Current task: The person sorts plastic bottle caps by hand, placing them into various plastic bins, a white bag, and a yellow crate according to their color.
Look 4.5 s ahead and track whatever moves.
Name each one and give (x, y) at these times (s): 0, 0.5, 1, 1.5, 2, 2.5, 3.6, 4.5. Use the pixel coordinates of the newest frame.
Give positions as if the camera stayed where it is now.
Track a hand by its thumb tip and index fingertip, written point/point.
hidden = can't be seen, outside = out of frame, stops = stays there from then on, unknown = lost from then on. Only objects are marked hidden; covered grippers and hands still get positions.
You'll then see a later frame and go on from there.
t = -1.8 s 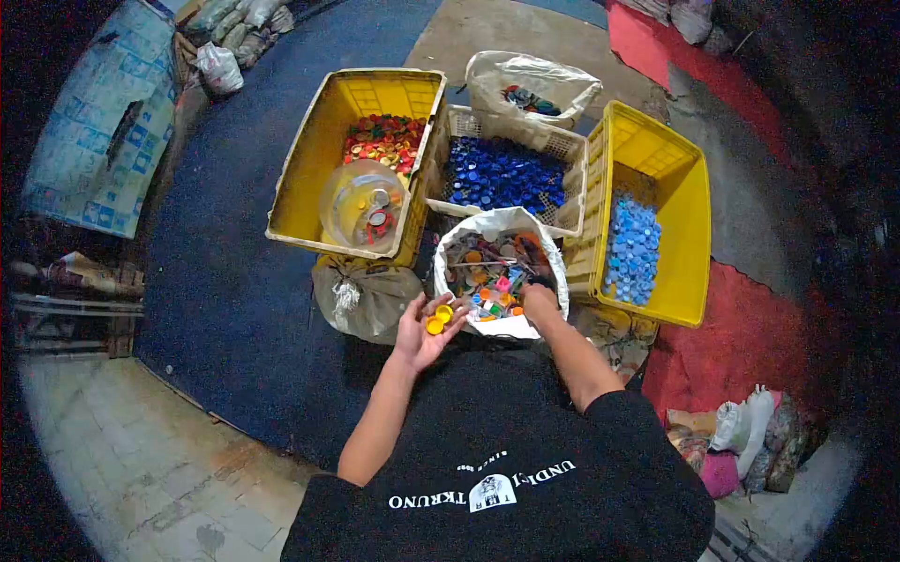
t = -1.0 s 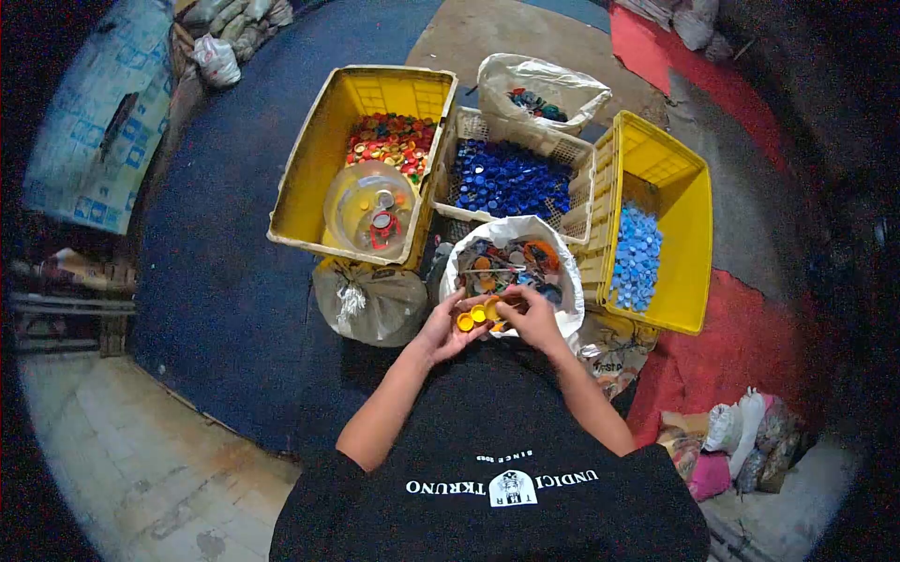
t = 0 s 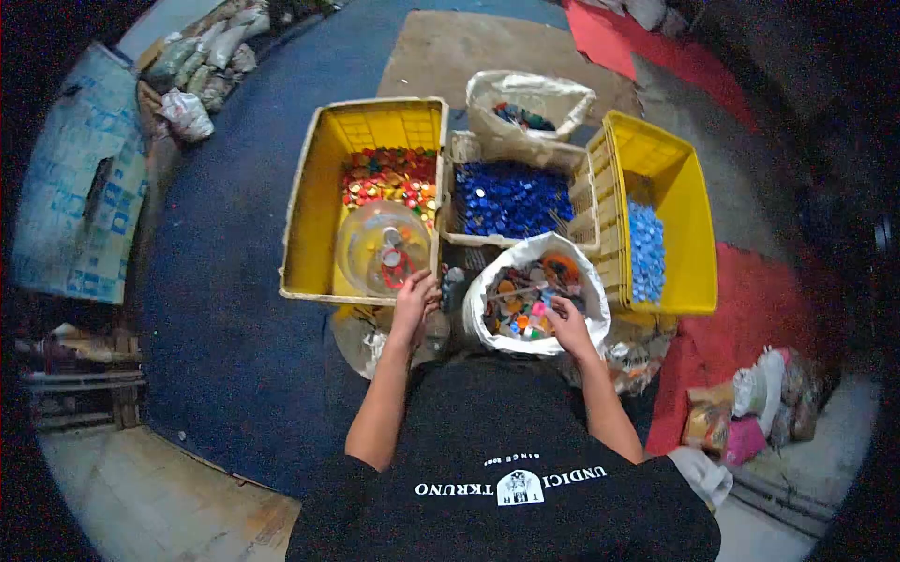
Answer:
orange bottle cap: hidden hidden hidden hidden (528, 311) (521, 310) (544, 344) (485, 329)
left hand: (429, 278)/(429, 270) (501, 318)/(468, 280) (487, 310)/(482, 286) (504, 293)/(501, 291) (520, 312)/(517, 304) (517, 308)/(509, 316) (535, 343)/(534, 333) (491, 336)/(480, 316)
right hand: (545, 309)/(550, 299) (518, 310)/(516, 303) (519, 310)/(527, 300) (520, 300)/(530, 291) (515, 304)/(527, 288) (567, 284)/(557, 294) (551, 355)/(550, 332) (537, 306)/(538, 299)

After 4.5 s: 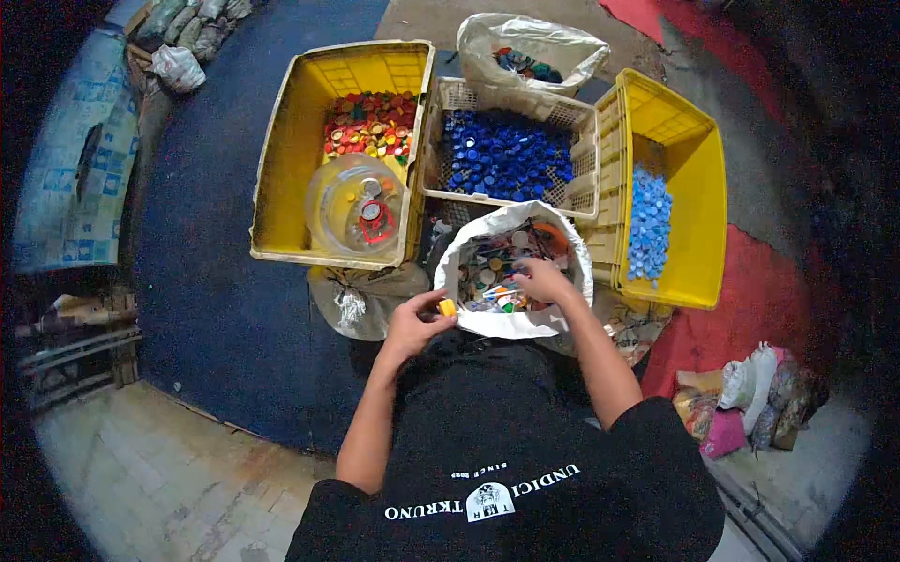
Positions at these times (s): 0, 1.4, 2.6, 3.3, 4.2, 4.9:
orange bottle cap: (446, 308) (476, 295) hidden (509, 299) (492, 236) (314, 108)
orange bottle cap: hidden hidden (556, 280) (513, 324) (496, 281) (328, 115)
left hand: (451, 317)/(442, 291) (474, 306)/(480, 285) (509, 273)/(515, 285) (510, 283)/(521, 276) (478, 222)/(502, 216) (290, 158)/(329, 153)
right hand: (513, 281)/(517, 271) (532, 282)/(527, 269) (543, 285)/(542, 270) (537, 288)/(529, 292) (507, 242)/(485, 244) (421, 120)/(422, 119)

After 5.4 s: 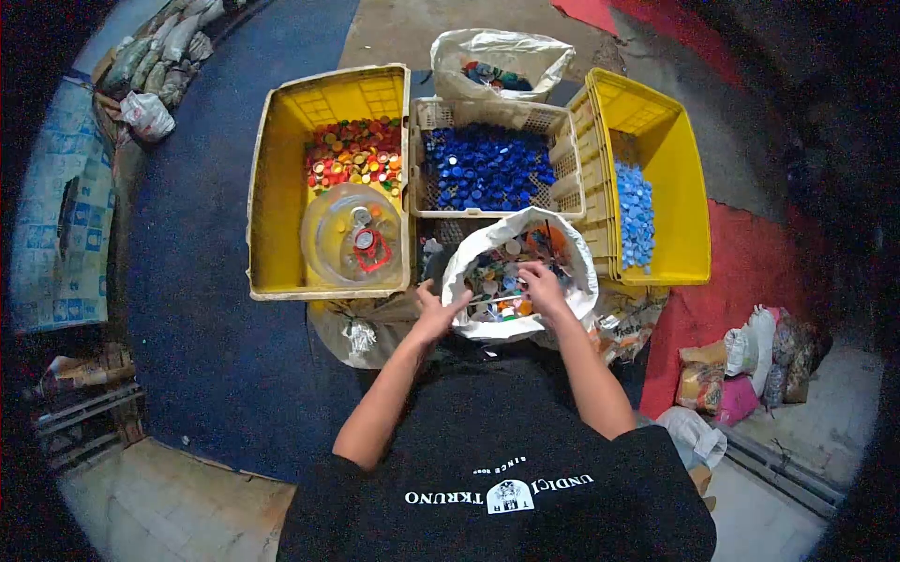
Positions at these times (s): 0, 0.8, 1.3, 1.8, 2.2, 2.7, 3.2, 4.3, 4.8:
left hand: (466, 294)/(425, 279) (460, 323)/(435, 290) (466, 335)/(443, 295) (466, 341)/(455, 295) (467, 348)/(459, 303) (483, 314)/(495, 301) (491, 304)/(494, 302) (492, 316)/(484, 312) (488, 308)/(490, 300)
right hand: (521, 271)/(518, 268) (527, 283)/(525, 268) (499, 316)/(495, 307) (521, 287)/(518, 272) (490, 321)/(492, 322) (508, 311)/(509, 301) (544, 299)/(544, 293) (520, 315)/(530, 307) (526, 309)/(528, 303)

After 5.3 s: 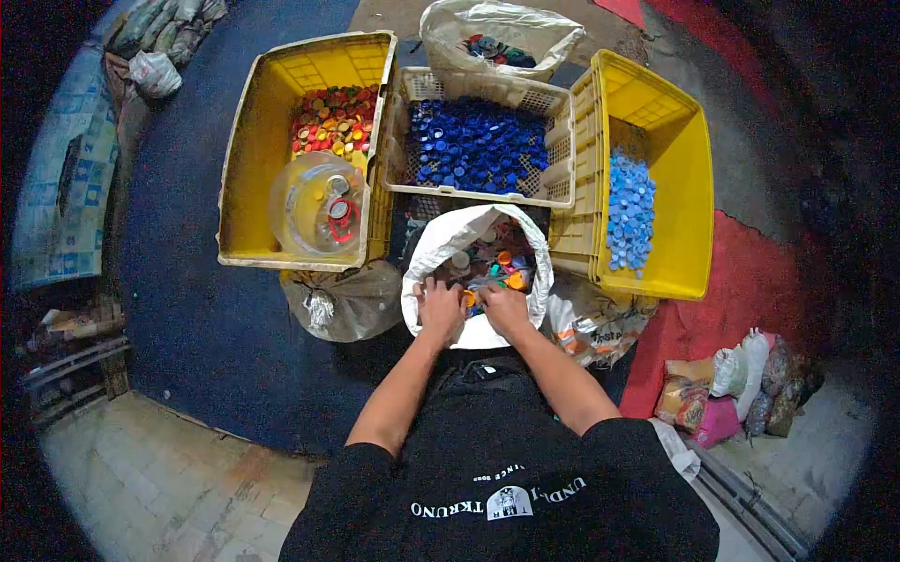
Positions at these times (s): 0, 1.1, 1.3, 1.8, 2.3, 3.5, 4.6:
handful of orange bottle caps: (471, 298) (584, 272) (608, 298) (614, 320) (526, 312) hidden hidden
orange bottle cap: (516, 280) (516, 280) (516, 280) (517, 285) (514, 313) hidden hidden
left hand: (464, 299)/(458, 292) (531, 273)/(530, 261) (523, 296)/(504, 281) (529, 297)/(510, 284) (511, 319)/(511, 305) (405, 295)/(390, 268) (410, 308)/(412, 285)
right hand: (485, 301)/(486, 299) (596, 269)/(594, 260) (620, 296)/(617, 288) (623, 317)/(621, 309) (534, 312)/(530, 290) (504, 288)/(507, 280) (504, 281)/(518, 266)

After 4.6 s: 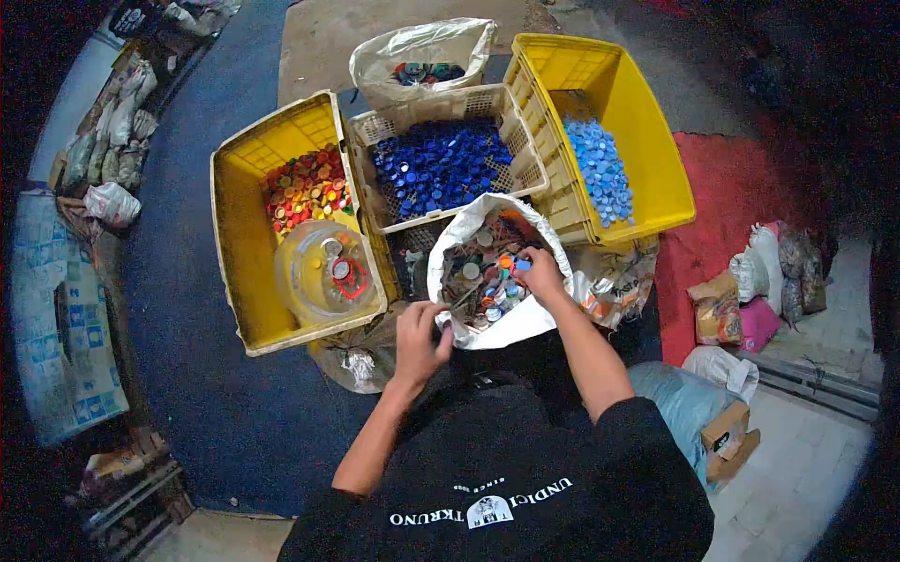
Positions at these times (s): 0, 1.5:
light blue bottle cap: (523, 264) (533, 307)
left hand: (448, 326)/(443, 305) (517, 303)/(516, 307)
right hand: (517, 274)/(524, 256) (535, 324)/(531, 300)

